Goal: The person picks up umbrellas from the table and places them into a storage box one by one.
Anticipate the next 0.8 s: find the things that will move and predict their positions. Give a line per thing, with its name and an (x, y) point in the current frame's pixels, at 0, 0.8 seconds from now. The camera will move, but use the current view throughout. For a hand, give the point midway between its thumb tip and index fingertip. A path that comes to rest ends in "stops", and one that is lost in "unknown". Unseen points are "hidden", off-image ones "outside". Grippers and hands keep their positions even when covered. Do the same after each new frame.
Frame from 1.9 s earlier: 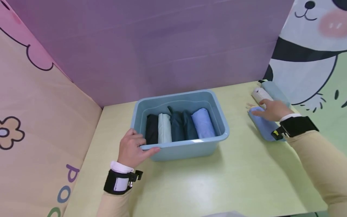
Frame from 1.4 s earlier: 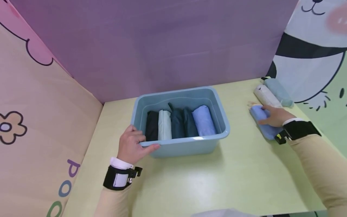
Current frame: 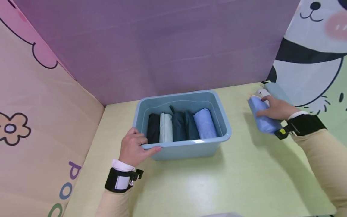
periwinkle blue folded umbrella: (263, 115) (226, 93)
right hand: (259, 107) (220, 78)

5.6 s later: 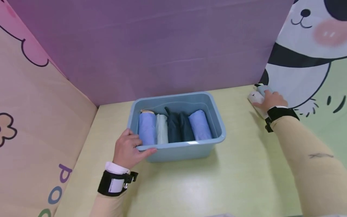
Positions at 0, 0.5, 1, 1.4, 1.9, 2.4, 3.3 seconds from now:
white folded umbrella: (259, 103) (260, 104) (258, 104) (252, 108) (242, 116) (241, 117) (240, 109)
right hand: (259, 98) (261, 104) (260, 105) (253, 109) (242, 117) (237, 109) (234, 101)

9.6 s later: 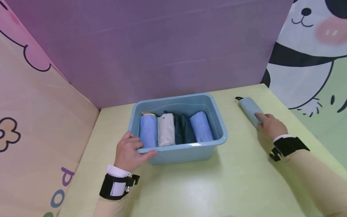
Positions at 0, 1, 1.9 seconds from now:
gray-blue folded umbrella: (253, 113) (244, 118) (245, 108)
right hand: (257, 119) (241, 112) (240, 99)

